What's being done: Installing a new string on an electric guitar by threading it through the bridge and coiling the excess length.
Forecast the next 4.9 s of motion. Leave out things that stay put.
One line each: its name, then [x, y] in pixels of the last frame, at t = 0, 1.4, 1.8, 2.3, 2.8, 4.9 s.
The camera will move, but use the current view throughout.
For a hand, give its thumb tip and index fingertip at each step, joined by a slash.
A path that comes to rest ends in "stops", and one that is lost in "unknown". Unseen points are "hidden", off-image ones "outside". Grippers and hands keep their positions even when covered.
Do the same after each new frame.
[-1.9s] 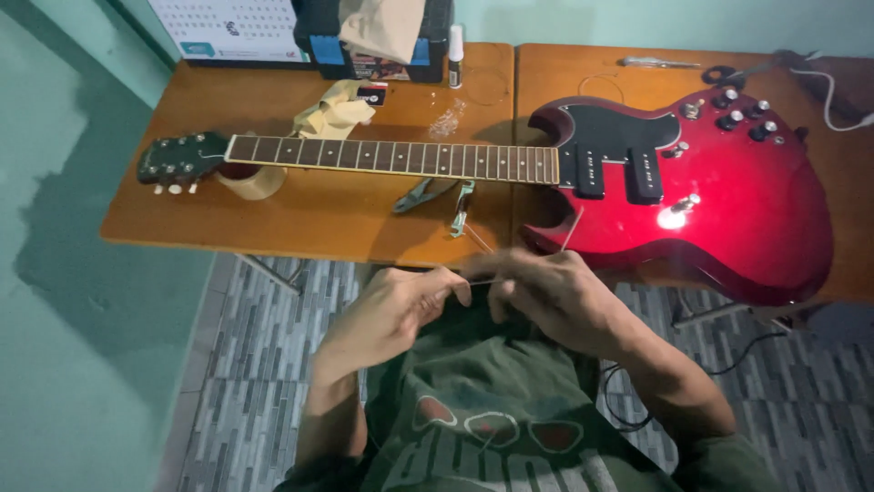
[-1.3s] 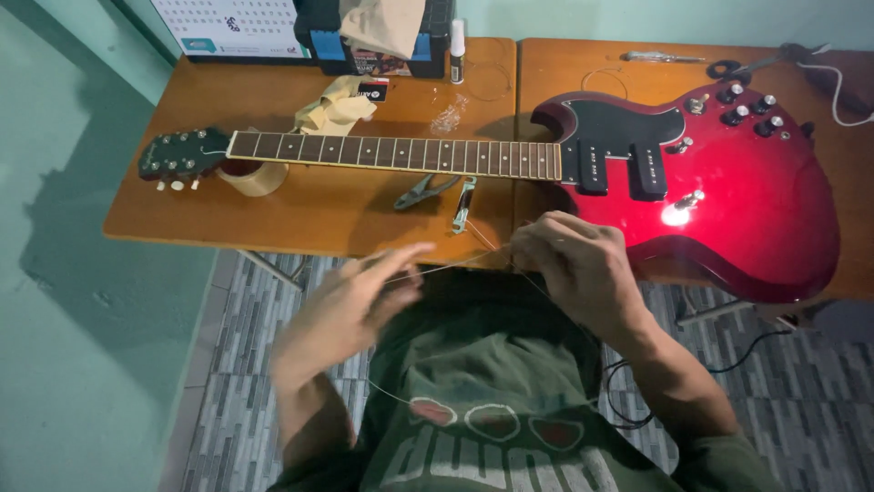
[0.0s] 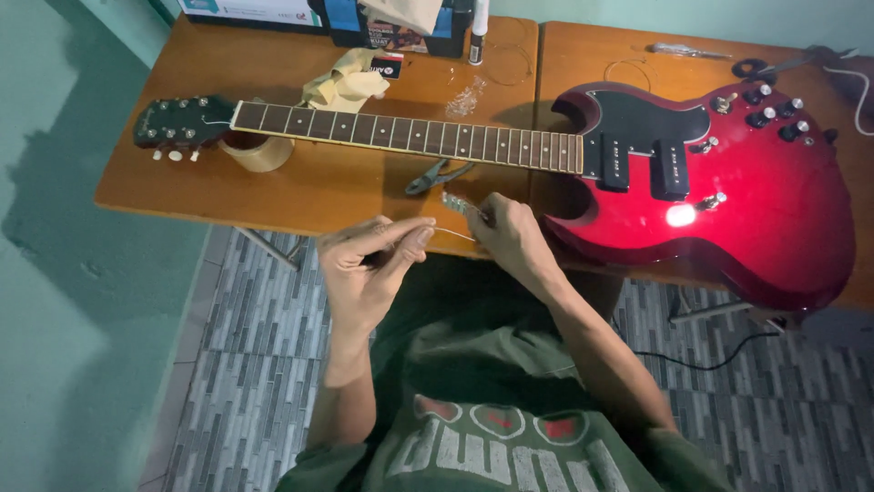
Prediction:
metal guitar bridge: [464, 208] [522, 257] [519, 258] [516, 261] [509, 265] [529, 272]
long straight guitar string: [451, 232] [498, 359] [498, 359] [497, 359] [496, 358] [597, 287]
left hand: [432, 232]/[433, 226] [500, 251]/[503, 250] [500, 251]/[500, 250] [496, 254]/[499, 252] [490, 257]/[493, 255] [540, 263]/[533, 268]
right hand: [470, 217]/[480, 224] [508, 275]/[503, 253] [510, 277]/[505, 256] [508, 278]/[504, 260] [504, 284]/[501, 265] [836, 280]/[822, 270]

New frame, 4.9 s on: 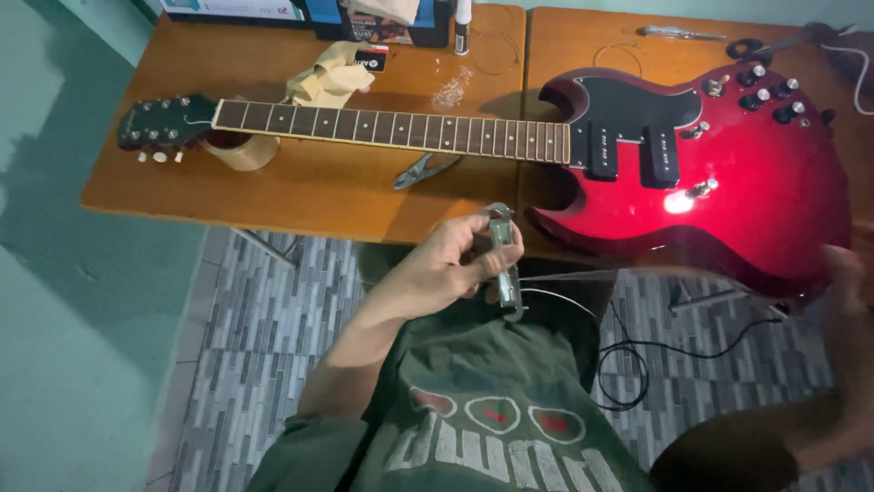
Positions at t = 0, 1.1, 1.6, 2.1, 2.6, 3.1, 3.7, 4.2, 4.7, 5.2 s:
metal guitar bridge: [505, 262] [519, 281] [479, 249] [465, 191] [476, 182] [466, 189] [479, 201] [478, 191] stops
long straight guitar string: [587, 275] [585, 279] [497, 266] [491, 217] [494, 221] [516, 227] stops
coiled guitar string: [617, 60] [617, 60] [617, 60] [617, 60] [617, 60] [617, 60] [666, 63] [711, 49] [521, 281] [534, 282]
left hand: [518, 253]/[513, 258] [534, 274]/[532, 282] [491, 236]/[493, 242] [478, 194]/[467, 201] [482, 192]/[476, 172] [482, 189]/[469, 176] [480, 191]/[473, 179] [454, 182]/[462, 174] [523, 268]/[523, 242] [540, 269]/[542, 263]
right hand: [832, 261]/[818, 252] [820, 320]/[802, 309] [492, 287]/[488, 284] [490, 245]/[490, 220] [486, 271]/[497, 235] [532, 316]/[544, 262] [653, 42]/[678, 47] [734, 31]/[707, 49] [554, 274]/[552, 270] [540, 277]/[536, 260]

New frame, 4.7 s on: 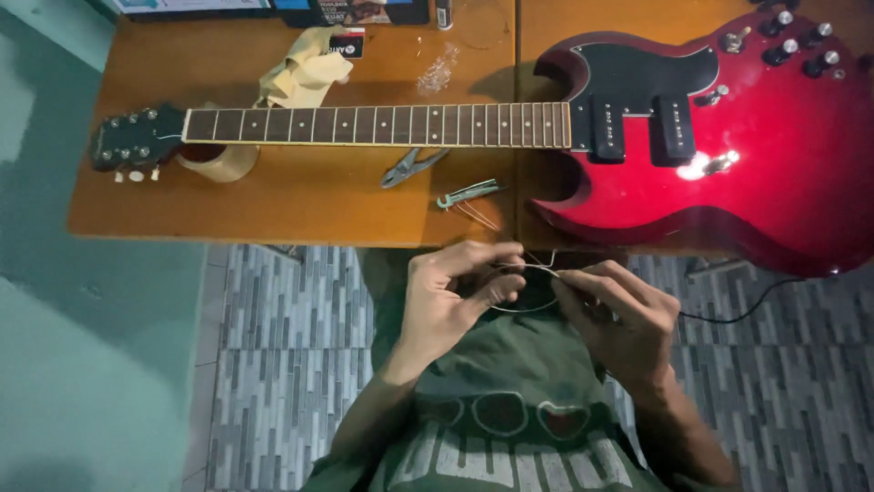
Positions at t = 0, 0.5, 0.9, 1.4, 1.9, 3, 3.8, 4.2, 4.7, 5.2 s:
left hand: [523, 279]/[522, 252] [542, 281]/[544, 274] [536, 290]/[538, 283] [528, 278]/[534, 279] [542, 291]/[541, 288] [507, 270]/[504, 257] [524, 290]/[530, 255] [527, 292]/[539, 266] [526, 296]/[536, 290] [502, 277]/[520, 227]
right hand: [559, 278]/[556, 275] [543, 286]/[538, 269] [538, 295]/[541, 292] [541, 288]/[539, 291] [551, 291]/[545, 287] [547, 288]/[543, 279] [543, 296]/[537, 286] [539, 311]/[538, 305] [569, 278]/[552, 267] [551, 307]/[536, 292]

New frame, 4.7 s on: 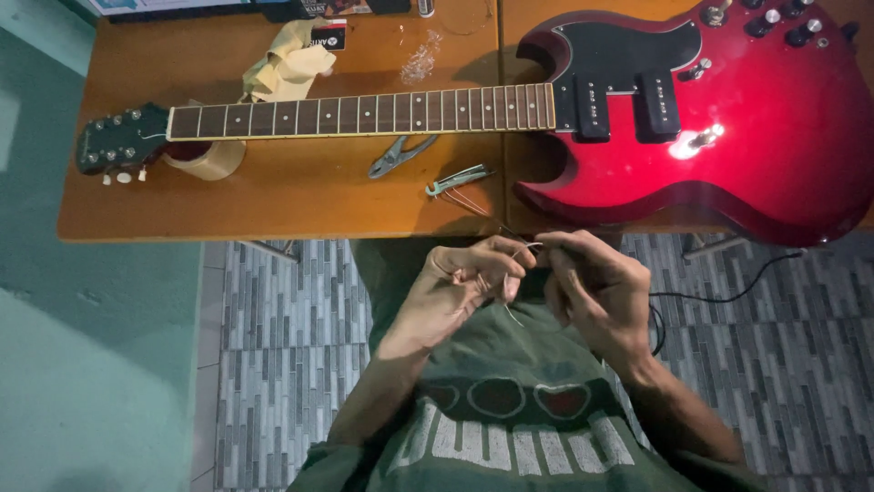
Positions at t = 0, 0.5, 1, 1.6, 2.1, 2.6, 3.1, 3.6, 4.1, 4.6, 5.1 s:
coiled guitar string: [526, 271] [503, 277] [525, 238] [478, 201] [475, 164] [503, 180] [481, 212] [484, 165] [473, 146] [485, 155] [512, 181]
left hand: [512, 276]/[522, 270] [490, 259]/[505, 209] [504, 275]/[457, 215] [460, 185]/[483, 203] [448, 144]/[473, 159] [476, 152]/[496, 175] [473, 150]/[486, 190] [434, 161]/[460, 183] [443, 161]/[464, 183] [442, 160]/[468, 183] [463, 169]/[494, 196]
right hand: [554, 256]/[537, 246] [537, 286]/[521, 270] [573, 231]/[583, 213] [564, 156]/[582, 97] [529, 179]/[513, 173] [511, 205]/[504, 166] [509, 180]/[501, 177] [528, 150]/[513, 164] [518, 217]/[502, 198] [497, 263]/[472, 175] [541, 142]/[527, 139]

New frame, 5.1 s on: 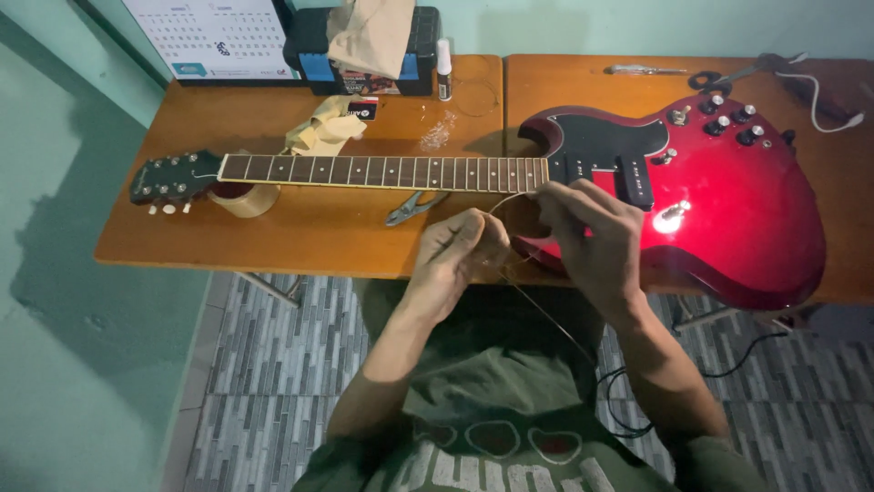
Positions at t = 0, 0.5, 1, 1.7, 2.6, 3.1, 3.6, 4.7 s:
coiled guitar string: [519, 228] [479, 201] [520, 241] [518, 248] [514, 209] [517, 222] [535, 239] [520, 235]
left hand: [480, 215]/[503, 240] [434, 199]/[462, 215] [491, 230]/[501, 258] [495, 206]/[508, 240] [474, 208]/[494, 237] [480, 217]/[497, 252] [486, 225]/[501, 251] [490, 219]/[506, 245]
right hand: [544, 199]/[532, 196] [543, 252]/[528, 238] [543, 215]/[535, 203] [537, 234]/[528, 225] [518, 254]/[515, 192] [506, 286]/[503, 239] [558, 215]/[555, 215] [524, 220]/[532, 204]

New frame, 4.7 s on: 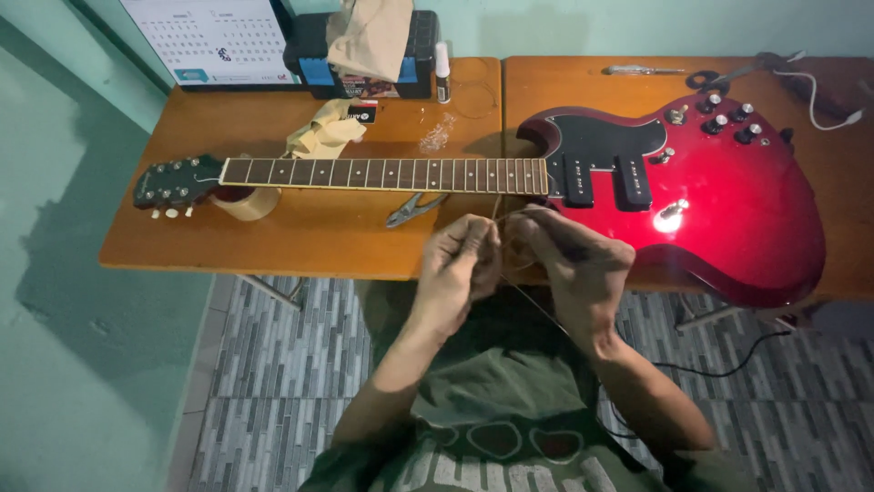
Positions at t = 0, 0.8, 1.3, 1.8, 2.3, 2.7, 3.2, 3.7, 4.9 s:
coiled guitar string: [516, 236] [500, 235] [534, 243] [517, 238] [490, 219] [516, 236] [523, 241] [514, 258] [492, 236]
left hand: [486, 221]/[502, 247] [469, 230]/[480, 244] [483, 242]/[506, 228] [469, 231]/[491, 251] [452, 225]/[473, 233] [481, 239]/[501, 257] [501, 258]/[502, 291] [486, 244]/[484, 267] [465, 237]/[485, 246]
right hand: [520, 221]/[527, 205] [604, 222]/[589, 218] [572, 224]/[551, 212] [547, 228]/[540, 201] [543, 278]/[527, 263] [522, 267]/[508, 226] [506, 308]/[521, 207] [529, 245]/[516, 256] [545, 263]/[533, 232]

